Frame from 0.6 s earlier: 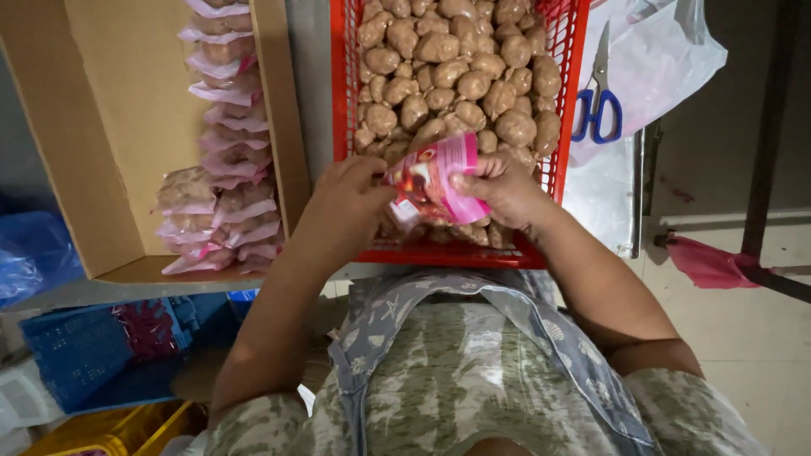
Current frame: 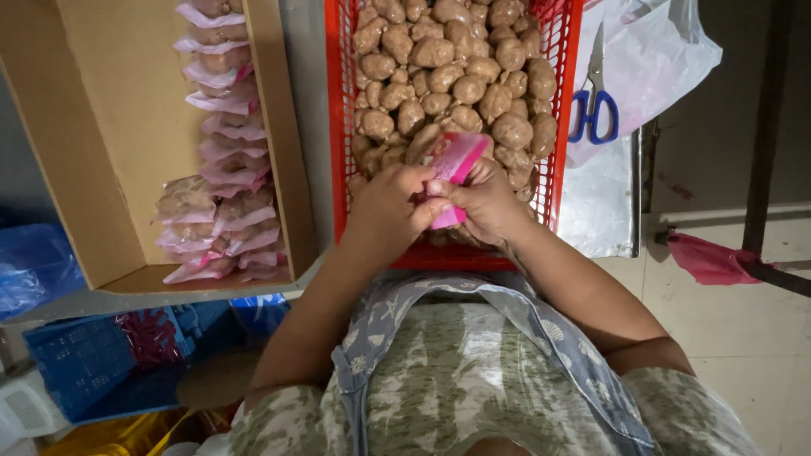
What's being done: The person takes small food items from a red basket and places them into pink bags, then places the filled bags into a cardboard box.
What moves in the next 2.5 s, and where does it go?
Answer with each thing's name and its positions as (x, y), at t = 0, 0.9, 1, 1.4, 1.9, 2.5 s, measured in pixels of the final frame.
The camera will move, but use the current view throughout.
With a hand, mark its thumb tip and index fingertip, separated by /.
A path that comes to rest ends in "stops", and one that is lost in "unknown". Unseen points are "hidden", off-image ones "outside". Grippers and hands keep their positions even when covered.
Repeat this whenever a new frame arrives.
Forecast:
pink printed plastic bag: (452, 171) (474, 137) (493, 127) (504, 130) (565, 105) (552, 125)
left hand: (443, 205)/(432, 173) (447, 153)/(444, 151) (476, 162)/(466, 149) (478, 133)/(478, 121) (416, 65)/(436, 30) (440, 71)/(444, 37)
right hand: (428, 180)/(429, 174) (501, 134)/(505, 159) (514, 134)/(524, 144) (521, 149)/(507, 144) (605, 82)/(590, 92) (583, 110)/(572, 104)

